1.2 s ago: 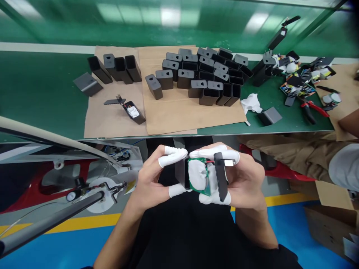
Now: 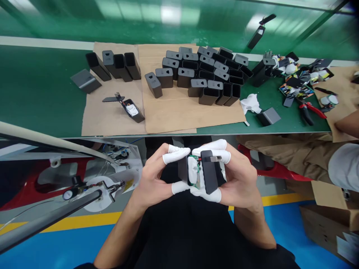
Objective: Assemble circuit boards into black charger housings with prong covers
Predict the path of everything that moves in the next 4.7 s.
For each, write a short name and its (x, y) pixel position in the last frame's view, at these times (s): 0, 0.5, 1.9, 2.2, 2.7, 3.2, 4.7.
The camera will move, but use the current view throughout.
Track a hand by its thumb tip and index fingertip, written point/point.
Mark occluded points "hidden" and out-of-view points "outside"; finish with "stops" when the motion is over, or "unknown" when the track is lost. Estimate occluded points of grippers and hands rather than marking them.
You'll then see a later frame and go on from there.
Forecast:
black charger housing: (183, 169) (183, 163) (172, 126) (173, 98) hidden hidden (173, 104)
black charger housing: (197, 87) (197, 87) (197, 87) (197, 87) (196, 83) (181, 95) (196, 153)
circuit board with prong cover: (200, 171) (199, 161) (197, 104) (221, 97) (229, 96) hidden (255, 168)
left hand: (194, 188)/(188, 152) (194, 182)/(189, 146) (178, 134)/(160, 119) (176, 107)/(154, 90) (191, 88)/(200, 81) (189, 97)/(178, 84) (180, 146)/(192, 127)
right hand: (192, 189)/(196, 158) (191, 181)/(197, 153) (188, 107)/(196, 97) (218, 95)/(218, 90) (224, 97)/(223, 93) unknown

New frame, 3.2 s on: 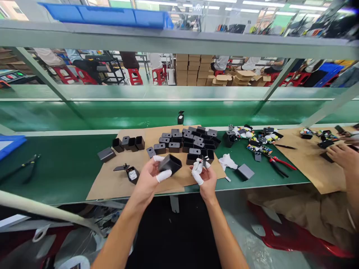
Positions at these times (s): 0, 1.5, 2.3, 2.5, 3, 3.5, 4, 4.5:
black charger housing: (170, 165) (176, 216) (172, 214) (172, 214) (173, 214) (173, 212) (178, 208) (175, 214)
circuit board with prong cover: hidden (195, 226) (182, 220) (181, 220) (181, 218) (182, 216) (190, 215) (183, 217)
left hand: (173, 169)/(167, 159) (160, 210)/(173, 193) (164, 210)/(178, 194) (164, 210)/(178, 193) (165, 209)/(178, 194) (166, 207)/(178, 193) (164, 205)/(175, 191) (165, 209)/(178, 194)

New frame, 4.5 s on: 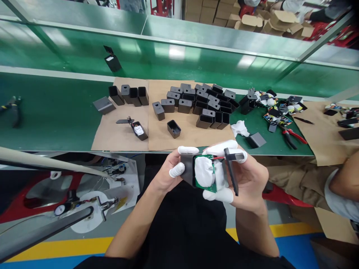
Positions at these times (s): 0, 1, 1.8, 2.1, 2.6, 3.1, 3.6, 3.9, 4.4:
circuit board with prong cover: (210, 173) (204, 169) (204, 167) (205, 171) (216, 173) (208, 174) stops
right hand: (199, 194)/(212, 158) (192, 185)/(203, 156) (193, 182)/(202, 156) (194, 185)/(203, 159) (205, 193)/(224, 159) (199, 191)/(210, 159) (194, 190)/(204, 160) (194, 186)/(203, 159) (193, 191)/(202, 155)

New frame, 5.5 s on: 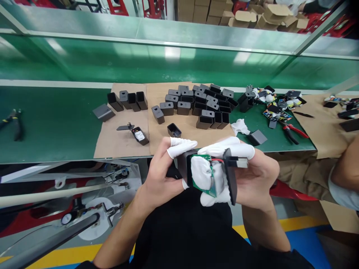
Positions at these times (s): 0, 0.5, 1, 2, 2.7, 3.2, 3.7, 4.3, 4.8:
black charger housing: (186, 167) (200, 164) (209, 167) (207, 168) (213, 163) (200, 169) (202, 169) (207, 182) (206, 147)
circuit board with prong cover: (209, 176) (228, 173) (235, 175) (231, 174) (216, 160) (195, 147) (193, 167) (208, 169) (206, 155)
left hand: (203, 180)/(196, 144) (219, 177)/(219, 139) (222, 174)/(230, 143) (222, 180)/(222, 146) (228, 193)/(213, 153) (191, 164)/(199, 150) (187, 166)/(190, 163) (215, 197)/(193, 181) (205, 161)/(196, 143)
right hand: (199, 208)/(214, 154) (210, 191)/(245, 156) (219, 194)/(244, 160) (218, 193)/(235, 163) (214, 189)/(224, 141) (204, 182)/(210, 150) (211, 173)/(210, 150) (218, 185)/(211, 164) (203, 159)/(209, 137)

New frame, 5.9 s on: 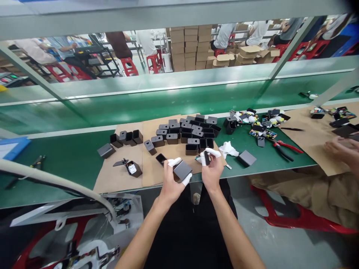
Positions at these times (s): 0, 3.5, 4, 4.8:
circuit board with prong cover: (206, 158) (194, 163) (194, 163) (196, 166)

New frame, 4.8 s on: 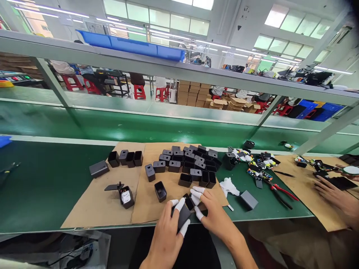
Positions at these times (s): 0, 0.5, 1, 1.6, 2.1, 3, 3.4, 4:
black charger housing: (183, 213) (179, 235) (186, 235) (181, 242) stops
circuit board with prong cover: (196, 202) (210, 200) (220, 249) (206, 250) (203, 251) (198, 249) (198, 247) (197, 246)
left hand: (175, 225)/(183, 206) (181, 249)/(169, 217) (185, 255)/(171, 211) (181, 252)/(175, 222) (181, 255)/(173, 220) (187, 260)/(177, 221) (189, 261)/(175, 218) (186, 256)/(176, 220)
right hand: (198, 209)/(189, 193) (211, 201)/(203, 189) outside/(207, 233) outside/(199, 243) outside/(193, 241) outside/(183, 237) outside/(182, 235) outside/(181, 231)

